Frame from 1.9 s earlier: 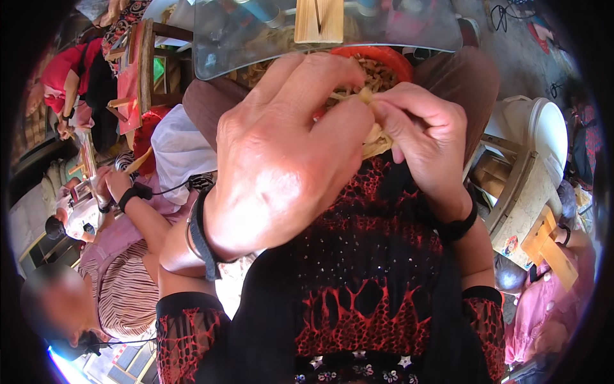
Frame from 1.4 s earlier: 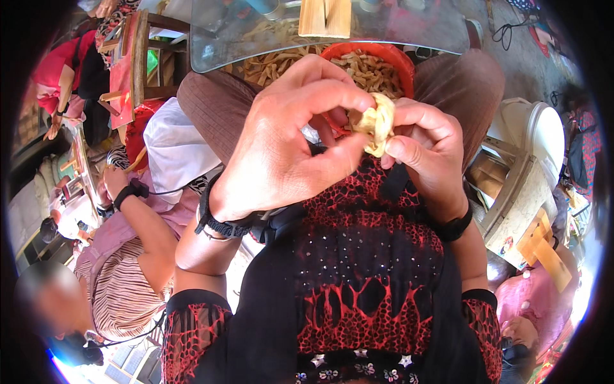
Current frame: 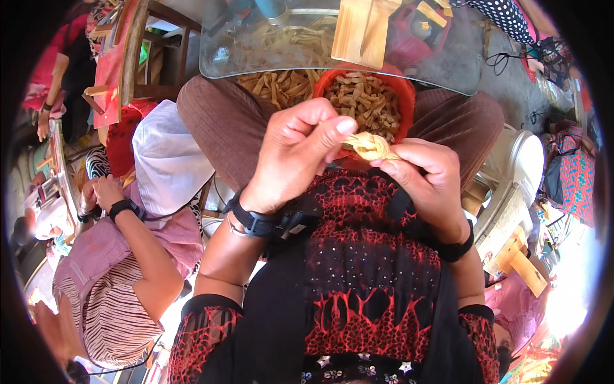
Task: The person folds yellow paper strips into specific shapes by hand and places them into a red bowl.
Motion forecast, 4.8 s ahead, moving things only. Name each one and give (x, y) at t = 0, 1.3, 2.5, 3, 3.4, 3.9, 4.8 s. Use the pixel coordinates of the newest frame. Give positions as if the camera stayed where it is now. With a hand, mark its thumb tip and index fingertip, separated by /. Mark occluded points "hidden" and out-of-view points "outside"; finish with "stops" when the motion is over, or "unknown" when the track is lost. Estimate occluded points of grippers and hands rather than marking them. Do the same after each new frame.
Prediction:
long yellow strip: (370, 147) (363, 105) (375, 136) (381, 149) (383, 159) (386, 154) (378, 135)
left hand: (350, 122)/(342, 140) (350, 101)/(344, 85) (338, 129)/(346, 112) (378, 119)/(382, 110) (361, 155)/(378, 146) (366, 142)/(371, 128) (372, 144)/(372, 122)
right hand: (381, 164)/(381, 157) (391, 113)/(389, 100) (348, 170)/(351, 164) (428, 169)/(420, 162) (397, 132)/(385, 131) (398, 158)/(390, 153) (387, 147)/(378, 130)

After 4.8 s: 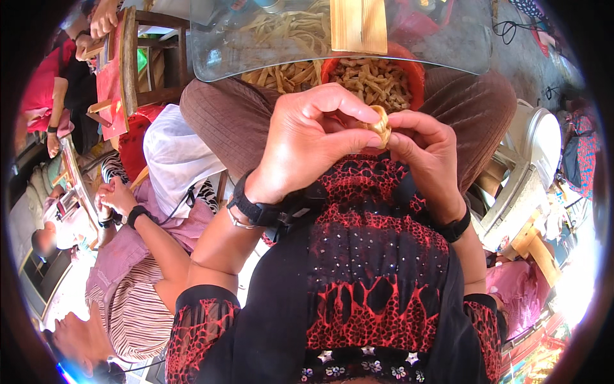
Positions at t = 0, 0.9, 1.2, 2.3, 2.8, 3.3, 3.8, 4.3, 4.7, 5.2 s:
long yellow strip: (380, 128) (374, 126) (367, 135) (380, 116) (359, 94) (365, 11) (474, 70) (394, 145) (384, 158) (353, 119)
left hand: (373, 139)/(371, 116) (361, 125)/(369, 104) (336, 129)/(337, 115) (361, 120)/(360, 109) (330, 93)/(334, 83) (336, 14)/(336, 5) (357, 99)/(355, 95) (369, 153)/(384, 135) (354, 148)/(364, 140) (333, 127)/(331, 115)
right hand: (390, 139)/(381, 120) (391, 138)/(377, 135) (393, 146)/(390, 138) (382, 125)/(391, 112) (384, 101)/(384, 89) (391, 18)/(390, 11) (523, 69)/(517, 56) (432, 138)/(427, 125) (407, 167)/(391, 153) (373, 134)/(364, 113)

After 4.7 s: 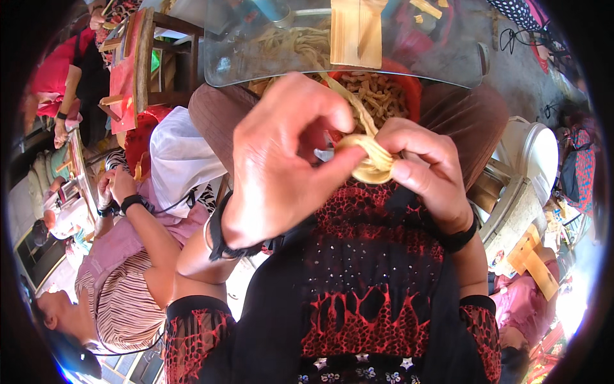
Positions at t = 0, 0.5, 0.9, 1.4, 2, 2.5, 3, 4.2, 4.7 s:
long yellow strip: (369, 156) (343, 123) (336, 125) (349, 138) (357, 142) (365, 155) (363, 33) (415, 138) (424, 106)
left hand: (342, 148)/(349, 137) (324, 130)/(323, 118) (310, 146)/(300, 101) (359, 161)/(360, 132) (323, 157)/(319, 140) (352, 174)/(340, 162) (320, 18)/(343, 26) (349, 84)/(363, 79) (357, 97)/(360, 92)
right hand: (391, 164)/(377, 153) (361, 138)/(354, 118) (359, 135)/(356, 127) (379, 152)/(382, 131) (383, 156)/(384, 145) (375, 163)/(378, 151) (388, 42)/(387, 31) (431, 106)/(431, 93) (472, 86)/(460, 77)

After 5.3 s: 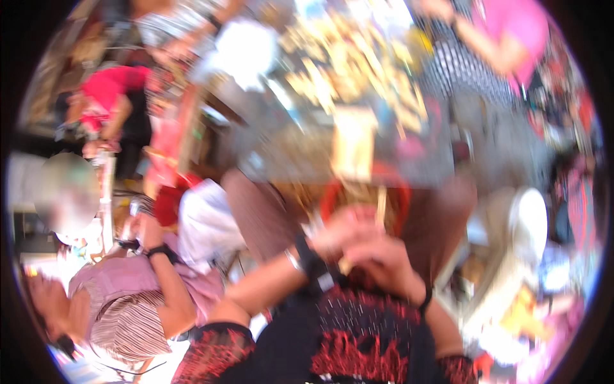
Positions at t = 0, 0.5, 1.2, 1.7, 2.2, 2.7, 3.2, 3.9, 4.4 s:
long yellow strip: (381, 208) (294, 212) (346, 215) (340, 223) (337, 230) (358, 253) (360, 233) (359, 148) (415, 176)
left hand: (379, 228)/(384, 221) (348, 274)/(348, 262) (339, 230)/(332, 217) (320, 227)/(323, 221) (345, 242)/(344, 222) (340, 240)/(347, 239) (346, 239)/(350, 229) (337, 140)/(345, 141) (344, 190)/(354, 191)
right hand: (357, 262)/(354, 258) (363, 236)/(366, 243) (352, 222)/(350, 218) (363, 228)/(355, 220) (356, 228)/(357, 226) (377, 255)/(377, 252) (362, 234)/(361, 229) (376, 151)/(377, 148) (428, 153)/(425, 138)

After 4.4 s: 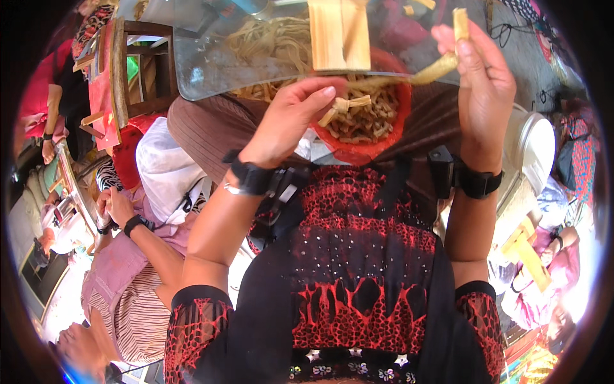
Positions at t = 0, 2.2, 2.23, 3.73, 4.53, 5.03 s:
long yellow strip: (436, 69) (351, 160) (349, 155) (336, 160) (355, 138) (353, 35)
left hand: (326, 84)/(340, 83) (327, 168)/(318, 165) (327, 162)/(319, 161) (315, 175)/(310, 163) (340, 156)/(332, 139) (315, 21)/(323, 28)
right hand: (459, 41)/(452, 20) (396, 154)/(386, 141) (390, 151)/(381, 138) (344, 158)/(347, 153) (365, 148)/(367, 136) (394, 37)/(392, 32)

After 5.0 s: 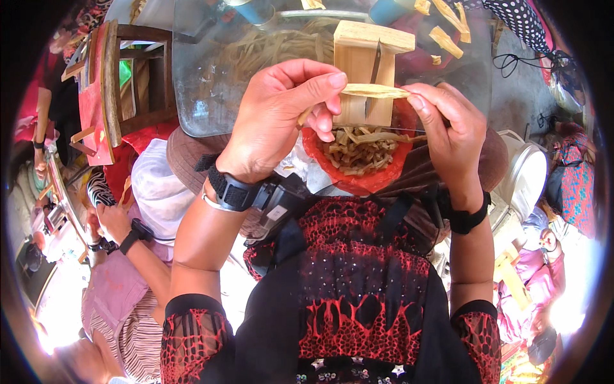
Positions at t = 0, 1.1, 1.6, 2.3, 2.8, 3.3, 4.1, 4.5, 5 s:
long yellow strip: (374, 91) (391, 242) (381, 241) (369, 210) (354, 227) (364, 194) (362, 190) (362, 86) (460, 133)
left hand: (337, 75)/(342, 79) (371, 240)/(381, 227) (359, 244)/(377, 238) (351, 216)/(357, 205) (362, 242)/(366, 225) (339, 214)/(342, 188) (343, 201)/(340, 186) (301, 43)/(332, 80) (333, 113)/(367, 137)
right hand: (415, 96)/(413, 90) (413, 273)/(408, 268) (390, 241)/(389, 231) (383, 220)/(381, 203) (376, 230)/(379, 224) (394, 205)/(394, 195) (389, 185)/(390, 177) (398, 88)/(397, 80) (488, 114)/(485, 102)

